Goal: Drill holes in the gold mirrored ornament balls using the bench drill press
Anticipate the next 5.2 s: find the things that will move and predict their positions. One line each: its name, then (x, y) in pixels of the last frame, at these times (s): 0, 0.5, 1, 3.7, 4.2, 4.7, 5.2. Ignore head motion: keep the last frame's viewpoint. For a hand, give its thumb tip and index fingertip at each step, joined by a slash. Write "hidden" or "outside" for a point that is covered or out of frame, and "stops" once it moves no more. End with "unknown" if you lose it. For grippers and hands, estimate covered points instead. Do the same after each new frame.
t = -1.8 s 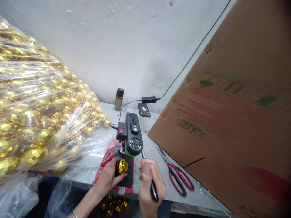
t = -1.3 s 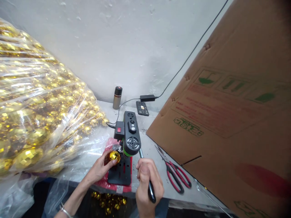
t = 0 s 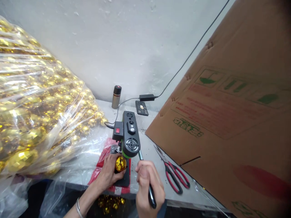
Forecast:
gold mirrored ornament ball: hidden hidden hidden (96, 140) (116, 160) (120, 164) (121, 165)
drill press lever with black grip: (147, 182) (143, 185) (143, 184) (147, 176) (149, 178) (147, 180) (143, 184)
left hand: (121, 169)/(121, 157) (121, 171)/(121, 160) (121, 171)/(121, 161) (97, 143)/(96, 136) (117, 161)/(113, 152) (123, 167)/(120, 157) (122, 170)/(121, 159)
right hand: (144, 168)/(135, 179) (142, 177)/(132, 185) (141, 177)/(132, 185) (145, 163)/(135, 176) (145, 162)/(136, 173) (144, 167)/(136, 177) (140, 176)/(132, 183)

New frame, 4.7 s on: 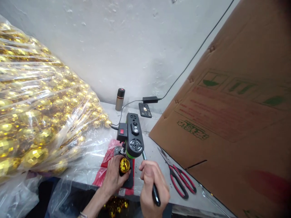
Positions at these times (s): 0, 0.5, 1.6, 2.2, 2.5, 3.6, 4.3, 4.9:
gold mirrored ornament ball: hidden hidden hidden hidden hidden (92, 139) (121, 164) (124, 166)
drill press lever with black grip: (151, 180) (147, 185) (146, 187) (142, 185) (144, 185) (148, 178) (150, 180) (150, 183)
left hand: (127, 169)/(124, 158) (126, 172)/(125, 161) (126, 172)/(126, 160) (127, 172)/(126, 160) (127, 172)/(126, 159) (95, 141)/(96, 135) (121, 172)/(123, 156) (126, 172)/(127, 160)
right hand: (148, 168)/(140, 177) (144, 177)/(136, 183) (143, 179)/(134, 183) (142, 180)/(134, 187) (142, 177)/(134, 184) (146, 166)/(137, 176) (146, 168)/(138, 178) (145, 171)/(138, 180)

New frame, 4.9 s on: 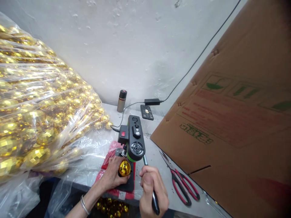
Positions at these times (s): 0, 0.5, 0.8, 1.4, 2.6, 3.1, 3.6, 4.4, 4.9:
gold mirrored ornament ball: (124, 168) (126, 170) (126, 170) (126, 170) (117, 185) hidden hidden hidden hidden
gold mirrored ornament ball: hidden hidden hidden hidden hidden hidden (96, 150) (123, 167) (125, 169)
left hand: (126, 175)/(128, 163) (126, 177)/(127, 165) (126, 177)/(127, 165) (127, 177)/(127, 165) (102, 169)/(103, 157) unknown
right hand: (146, 174)/(139, 184) (146, 182)/(137, 190) stops

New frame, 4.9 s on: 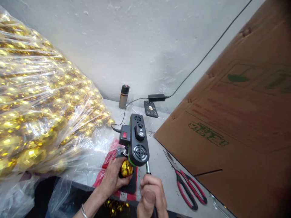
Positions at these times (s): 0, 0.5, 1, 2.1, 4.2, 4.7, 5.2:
clear plastic bag of gold balls: (45, 105) (45, 105) (45, 105) (45, 105) outside outside outside
drill press lever with black grip: (152, 195) (152, 194) (151, 195) (142, 190) (156, 176) stops
left hand: (126, 174)/(127, 162) (127, 175)/(128, 163) (127, 174)/(128, 163) (128, 176)/(128, 161) (59, 110)/(74, 113) (79, 133)/(90, 131) (91, 159)/(98, 156)
right hand: (150, 186)/(139, 196) (148, 189)/(138, 196) (149, 189)/(139, 196) (142, 188)/(133, 192) (96, 121)/(90, 113) (95, 129)/(90, 123) (99, 161)/(90, 155)

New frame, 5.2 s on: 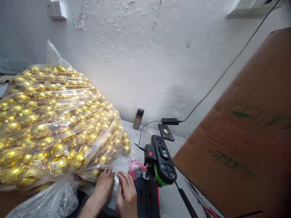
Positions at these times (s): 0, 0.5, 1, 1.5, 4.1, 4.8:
clear plastic bag of gold balls: (59, 127) (57, 128) (57, 127) (57, 128) (52, 129) (96, 126)
left hand: (110, 180)/(116, 177) (109, 185)/(115, 178) (113, 181)/(116, 175) (106, 158)/(110, 148) (112, 174)/(108, 176) (115, 181)/(116, 170)
right hand: (123, 181)/(115, 173) (117, 135)/(113, 136) (122, 150)/(118, 152) (121, 156)/(116, 153) (119, 143)/(115, 135) unknown

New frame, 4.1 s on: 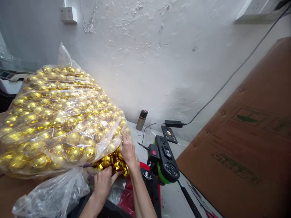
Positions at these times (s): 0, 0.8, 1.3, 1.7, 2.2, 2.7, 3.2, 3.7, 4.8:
gold mirrored ornament ball: hidden (119, 176) (124, 204) outside (138, 186) (145, 192) (147, 195) stops
clear plastic bag of gold balls: (64, 124) (104, 123) stops
drill press lever with black grip: (189, 200) (189, 200) (189, 200) (189, 200) (189, 200) (189, 200) (192, 214) outside (177, 217)
left hand: (115, 172)/(111, 173) (118, 178)/(119, 168) (121, 200)/(124, 197) (130, 215)/(130, 204) (141, 184)/(135, 177) (146, 197)/(146, 183) (149, 203)/(148, 187) (149, 204)/(149, 189) (149, 204)/(149, 186)

